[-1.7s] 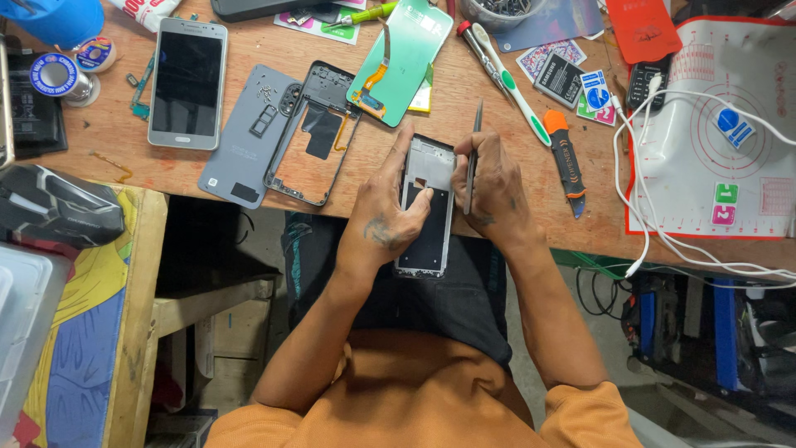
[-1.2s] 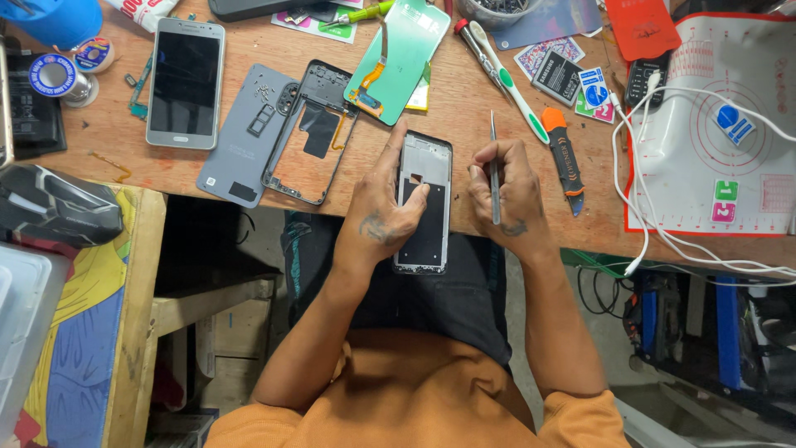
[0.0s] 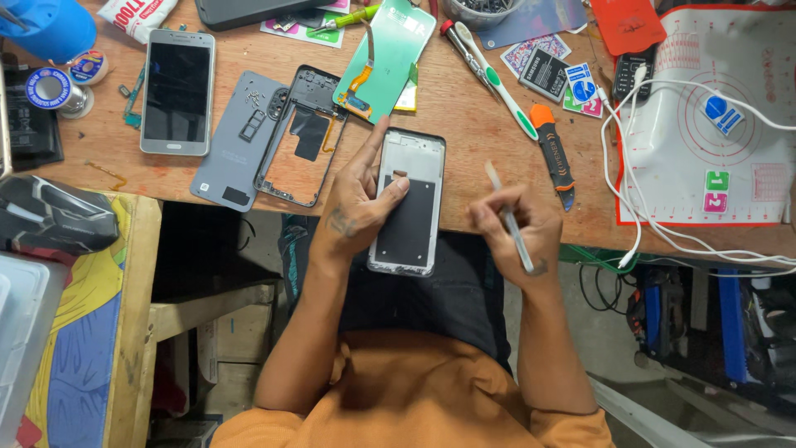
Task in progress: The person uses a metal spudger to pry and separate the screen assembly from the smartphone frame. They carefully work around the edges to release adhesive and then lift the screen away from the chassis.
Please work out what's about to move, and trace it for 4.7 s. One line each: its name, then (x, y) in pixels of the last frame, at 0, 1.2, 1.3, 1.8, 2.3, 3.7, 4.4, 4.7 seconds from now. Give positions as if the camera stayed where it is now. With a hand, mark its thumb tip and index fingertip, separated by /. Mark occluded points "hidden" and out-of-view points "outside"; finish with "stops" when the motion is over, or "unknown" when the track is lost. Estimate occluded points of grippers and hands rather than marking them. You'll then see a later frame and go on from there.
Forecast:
black and silver phone chassis: (407, 203) (382, 195) (382, 195) (386, 197) (385, 191) (382, 182) stops
metal tweezers: (510, 219) (510, 188) (504, 189) (489, 187) (484, 190) (506, 206) (489, 223) (484, 237)
left hand: (405, 184)/(385, 121) (446, 200)/(413, 146) (447, 198)/(416, 149) (448, 204)/(414, 146) (441, 198)/(419, 162) (432, 191)/(411, 153) (428, 190)/(403, 152) (426, 190)/(409, 147)
right hand: (478, 208)/(488, 208) (476, 177)/(485, 167) (470, 177)/(479, 171) (458, 182)/(470, 176) (456, 186)/(469, 180) (476, 201)/(492, 192) (495, 221)/(469, 192) (476, 215)/(477, 208)

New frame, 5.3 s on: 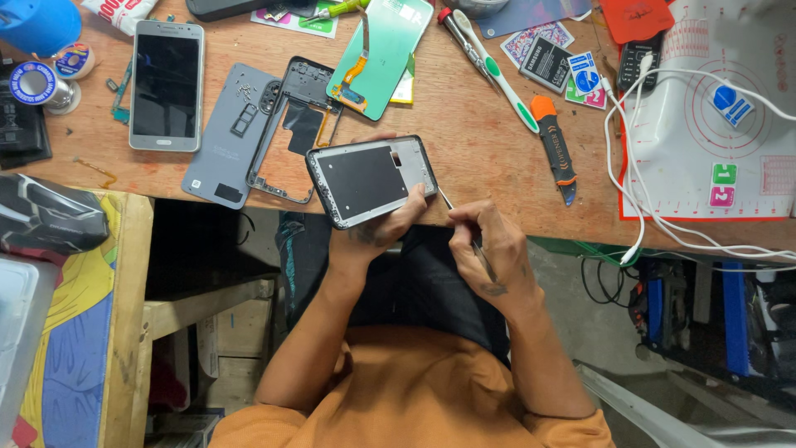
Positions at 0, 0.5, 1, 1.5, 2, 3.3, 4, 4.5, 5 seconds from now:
black and silver phone chassis: (371, 180) (372, 177) (371, 174) (370, 174) (370, 178) (363, 183) (365, 189) (362, 187) (353, 175)
metal tweezers: (469, 235) (465, 227) (459, 221) (462, 227) (463, 233) (485, 177) (459, 169) (469, 181) (474, 233)
left hand: (424, 188)/(408, 157) (421, 191)/(402, 159) (417, 191)/(420, 188) (416, 189)/(422, 190) (418, 191)/(396, 153) (412, 194)/(392, 149) (415, 201)/(400, 149) (410, 201)/(391, 147) (401, 184)/(381, 145)
right hand: (461, 220)/(459, 212) (456, 214)/(458, 203) (449, 208)/(451, 199) (451, 212)/(454, 203) (457, 216)/(459, 209) (466, 180)/(464, 165) (437, 176)/(442, 162) (452, 191)/(452, 180) (454, 236)/(455, 225)

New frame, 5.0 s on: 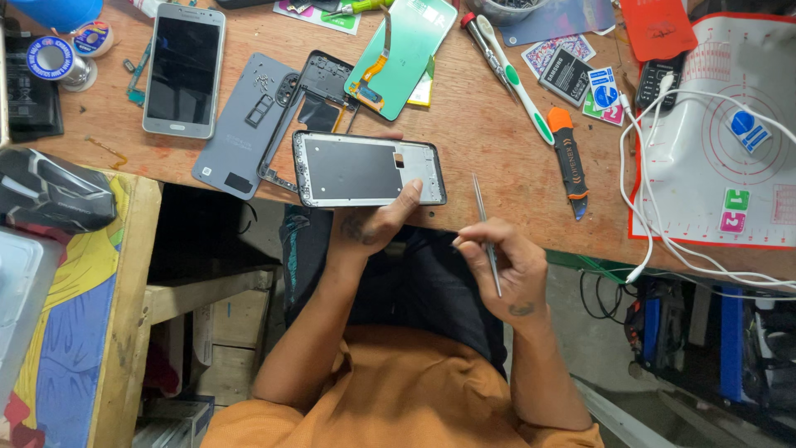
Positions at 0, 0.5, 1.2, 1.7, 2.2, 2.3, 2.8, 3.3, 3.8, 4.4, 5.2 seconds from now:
metal tweezers: (488, 236) (469, 228) (463, 228) (450, 219) (450, 228) (449, 226) (452, 222) (454, 223) (454, 225) (456, 213) (447, 211)
left hand: (416, 183)/(399, 143) (413, 184)/(404, 162) (414, 183)/(405, 154) (413, 185)/(406, 182) (408, 178)/(404, 168) (404, 178)/(409, 171) (401, 184)/(401, 182) (408, 181)/(403, 181) (413, 185)/(402, 186) (405, 181)/(404, 183) (402, 178)/(402, 175)
right hand: (467, 238)/(469, 227) (465, 221)/(464, 211) (458, 220)/(459, 212) (438, 215)/(444, 209) (442, 228)/(443, 220) (441, 223)/(441, 215) (443, 220)/(443, 212) (444, 219)/(448, 213) (443, 217)/(448, 215) (443, 205)/(449, 202) (436, 205)/(438, 200)

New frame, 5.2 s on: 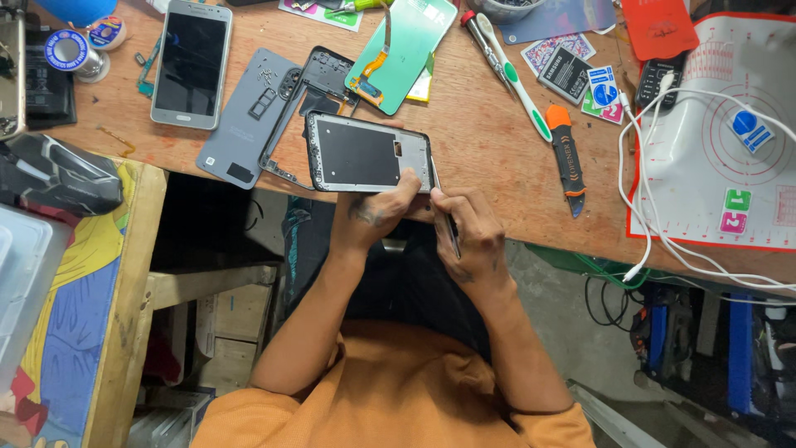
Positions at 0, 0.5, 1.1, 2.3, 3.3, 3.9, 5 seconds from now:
black and silver phone chassis: (369, 156) (365, 167) (370, 181) (362, 173) (371, 165) stops
metal tweezers: (445, 209) (475, 194) (465, 180) (474, 216) (463, 220) (461, 215) (448, 219)
left hand: (403, 176)/(403, 173) (409, 178)/(404, 161) (411, 188)/(412, 145) (404, 186)/(404, 147) (404, 184)/(405, 179) (410, 184)/(405, 171) (400, 188)/(403, 184)
right hand: (435, 203)/(437, 198) (455, 193)/(454, 174) (444, 167)/(449, 166) (454, 191)/(457, 197) (458, 210)/(460, 205) (458, 205)/(459, 202) (442, 209)/(449, 210)

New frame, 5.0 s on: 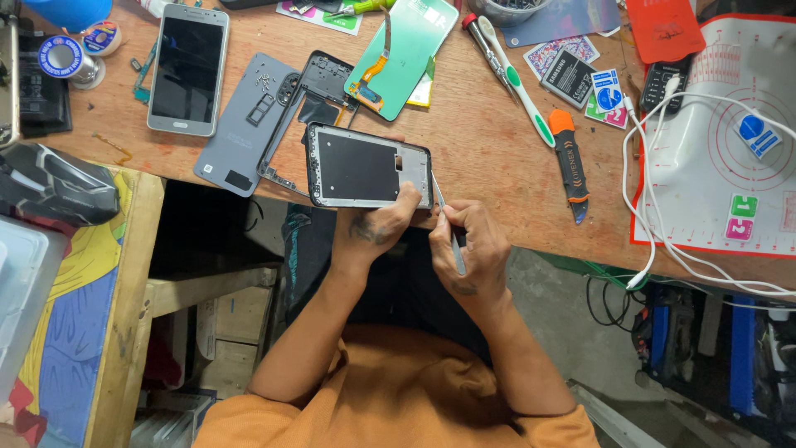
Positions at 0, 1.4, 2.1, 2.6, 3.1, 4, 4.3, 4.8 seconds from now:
metal tweezers: (449, 224) (448, 221) (452, 209) (476, 176) (462, 170) (461, 179) (465, 229) (467, 172)
left hand: (400, 191)/(403, 188) (404, 191)/(403, 189) (407, 185)/(405, 175) (404, 193)/(398, 144) (408, 196)/(404, 156) (398, 189)/(390, 144) (392, 187)/(389, 143) (399, 194)/(393, 150)
right hand: (443, 214)/(450, 214) (441, 208)/(448, 210) (445, 200)/(451, 195) (445, 174)/(451, 177) (435, 170)/(448, 178) (448, 187)/(439, 165) (446, 219)/(438, 202) (446, 175)/(444, 167)

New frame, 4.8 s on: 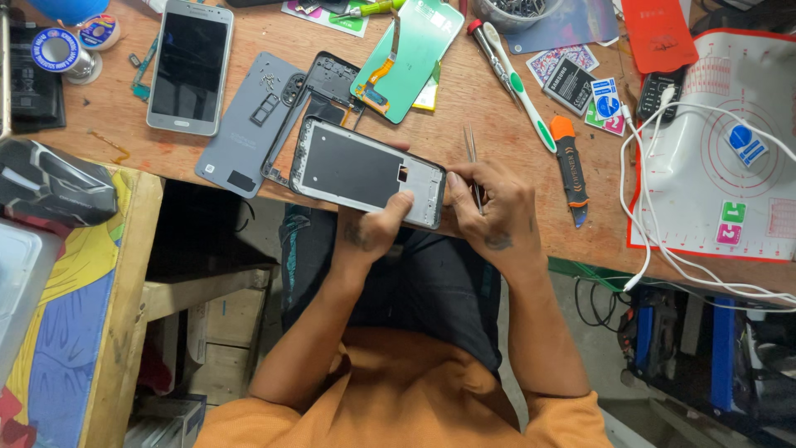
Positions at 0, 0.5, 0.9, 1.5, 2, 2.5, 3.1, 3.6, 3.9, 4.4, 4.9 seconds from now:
black and silver phone chassis: (368, 173) (378, 183) (379, 179) (373, 171) (372, 169) (368, 166) (369, 166) (383, 163) stops
metal tweezers: (475, 174) (466, 167) (469, 161) (475, 165) (482, 182) (507, 219) (510, 230) (460, 194) (453, 193) (450, 185) (452, 180)
left hand: (407, 195)/(402, 151) (415, 204)/(414, 179) (413, 198)/(409, 182) (407, 197)/(407, 155) (404, 194)/(407, 153) (399, 188)/(405, 152) (393, 173)/(411, 150) (392, 151)/(416, 151) (394, 146)/(415, 157) (397, 147)/(416, 162) (387, 150)/(413, 167)
right hand: (454, 177)/(452, 169) (446, 180)/(454, 177) (448, 180)/(455, 177) (455, 183)/(460, 185) (470, 197)/(472, 201) (506, 237)/(499, 242) (492, 240)/(496, 242) (438, 202)/(439, 196) (431, 203)/(437, 201) (431, 205)/(442, 202) (434, 202)/(445, 199)

